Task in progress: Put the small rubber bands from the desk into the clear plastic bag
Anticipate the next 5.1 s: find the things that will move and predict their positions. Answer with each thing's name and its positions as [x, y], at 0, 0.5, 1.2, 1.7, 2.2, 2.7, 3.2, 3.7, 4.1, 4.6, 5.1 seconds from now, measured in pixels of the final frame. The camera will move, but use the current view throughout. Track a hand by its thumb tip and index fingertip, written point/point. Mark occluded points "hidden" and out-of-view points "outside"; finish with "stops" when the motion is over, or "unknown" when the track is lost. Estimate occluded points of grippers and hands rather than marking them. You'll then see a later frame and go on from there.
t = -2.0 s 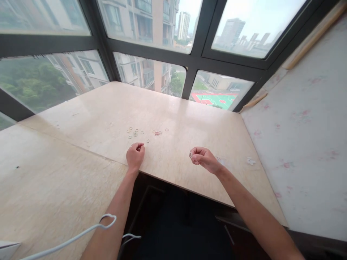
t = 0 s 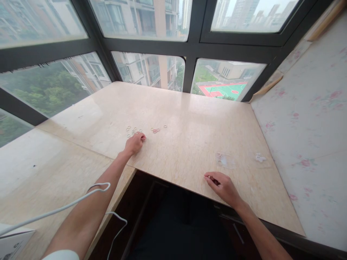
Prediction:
green rubber band: [145, 139] [171, 136] hidden hidden hidden hidden hidden hidden hidden hidden hidden
green rubber band: [140, 130] [140, 130] [140, 130] [140, 130] [140, 130] [140, 130] [141, 132] [139, 135] [164, 130] [221, 151] hidden
left hand: [143, 139]/[145, 140] [172, 137]/[168, 140] [218, 156]/[222, 160] [196, 155]/[198, 156] [169, 177]/[173, 180] [171, 182]/[175, 181] [172, 182]/[174, 183] [172, 183]/[174, 183] [171, 182]/[175, 182] [173, 179]/[176, 180] [174, 178]/[177, 177]
right hand: [206, 178]/[204, 178] [207, 177]/[203, 177] [208, 175]/[205, 179] [208, 176]/[204, 176] [171, 159]/[169, 161] [143, 133]/[141, 132] [143, 134]/[141, 134] [139, 137]/[139, 137] [163, 133]/[165, 133] [221, 153]/[224, 153] [226, 158]/[224, 160]

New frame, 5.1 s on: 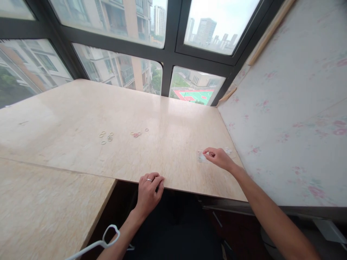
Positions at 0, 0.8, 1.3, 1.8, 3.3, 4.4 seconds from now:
green rubber band: [104, 143] [104, 143] [103, 144] [130, 147] hidden hidden
left hand: [161, 181]/[164, 180] [102, 147]/[102, 144] [103, 146]/[103, 147] [132, 146]/[127, 149] [182, 156]/[184, 157] [154, 182]/[156, 184]
right hand: [205, 155]/[204, 156] [200, 174]/[199, 175] [199, 174]/[199, 176] [199, 174]/[198, 175] [201, 171]/[199, 174] [119, 143]/[118, 142]

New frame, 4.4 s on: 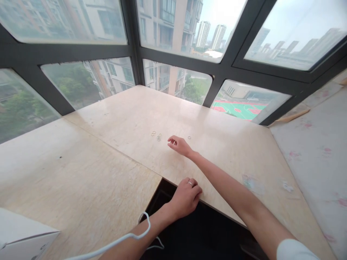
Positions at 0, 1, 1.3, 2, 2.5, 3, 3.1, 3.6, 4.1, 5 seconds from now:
green rubber band: [159, 139] [159, 139] [159, 139] [163, 138] [199, 150] [261, 178] [261, 179] [257, 180] hidden hidden
left hand: [200, 192]/[200, 195] [200, 194]/[199, 193] [200, 193]/[199, 193] [199, 193]/[199, 193] [200, 191]/[202, 192] [204, 188]/[204, 189] [205, 187]/[204, 188] [206, 186]/[204, 187] [204, 180]/[203, 182] [157, 139]/[155, 132]
right hand: [169, 144]/[168, 143] [161, 138]/[160, 139] [160, 138]/[159, 140] [163, 137]/[163, 138] [199, 149]/[200, 152] [263, 177]/[260, 180] [263, 178]/[261, 181] [260, 180]/[257, 183] [276, 196]/[271, 196] [288, 211]/[278, 209]

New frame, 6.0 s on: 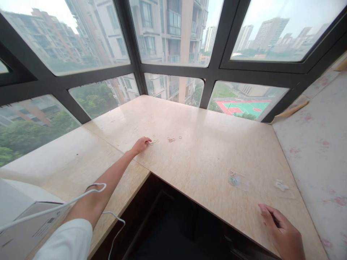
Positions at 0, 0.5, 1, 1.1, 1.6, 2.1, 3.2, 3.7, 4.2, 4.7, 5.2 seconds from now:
yellow rubber band: [151, 142] [151, 143] [166, 145] [174, 149] [239, 168] hidden hidden hidden hidden hidden hidden
yellow rubber band: [169, 138] [169, 138] [169, 138] [169, 138] [169, 138] [169, 138] [169, 138] [169, 138] [168, 139] [161, 140] [176, 145]
left hand: [149, 144]/[152, 143] [151, 145]/[152, 146] [166, 142]/[163, 146] [176, 145]/[173, 148] [236, 166]/[237, 169] [245, 171]/[247, 172] [189, 190]/[195, 189] [187, 194]/[193, 189] stops
right hand: [261, 209]/[260, 208] [261, 209]/[259, 208] [261, 207]/[258, 207] [261, 207]/[258, 207] [267, 207]/[260, 206] [271, 207]/[262, 207] [234, 188]/[230, 187] [171, 142]/[171, 143] [168, 140]/[167, 140] [160, 141]/[163, 141] [175, 147]/[179, 147]

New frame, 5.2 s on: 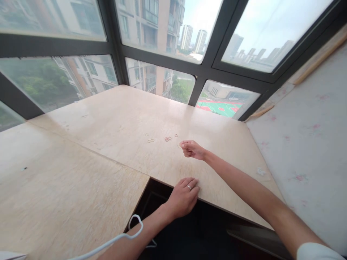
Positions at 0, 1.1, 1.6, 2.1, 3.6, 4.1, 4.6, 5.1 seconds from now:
yellow rubber band: [152, 139] [152, 139] [152, 139] [152, 139] [242, 165] [242, 167] hidden hidden
left hand: [198, 196]/[202, 190] [198, 193]/[204, 188] [178, 158]/[179, 156] [148, 144]/[150, 143] [240, 164]/[241, 167] [241, 162]/[240, 165] [212, 172]/[211, 175] [197, 184]/[198, 187]
right hand: [181, 147]/[184, 148] [248, 166]/[245, 166] [253, 186]/[252, 186] [256, 189]/[258, 189] [261, 187]/[260, 189] [261, 186]/[261, 189] [261, 187]/[263, 190] [205, 154]/[210, 157]

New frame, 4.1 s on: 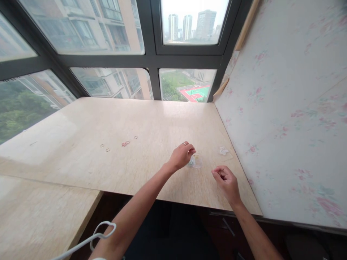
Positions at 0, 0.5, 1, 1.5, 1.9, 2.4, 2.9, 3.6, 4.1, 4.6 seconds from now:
yellow rubber band: [108, 149] [108, 149] [108, 149] [108, 149] [110, 155] [118, 156] [187, 154] hidden hidden hidden
left hand: [193, 150]/[194, 153] [162, 169]/[164, 173] [146, 187]/[149, 190] [148, 190]/[150, 187] [149, 190]/[148, 189] [148, 187]/[149, 187] [148, 186]/[150, 187] [148, 186]/[151, 186] [147, 178]/[150, 179] [96, 152]/[98, 150]
right hand: [213, 171]/[216, 173] [211, 172]/[216, 174] [145, 155]/[151, 156] [109, 155]/[109, 152] [110, 155]/[111, 156] [113, 159]/[118, 158] [186, 157]/[189, 158] [197, 156]/[200, 157] [206, 161]/[209, 161] [205, 163]/[208, 163]

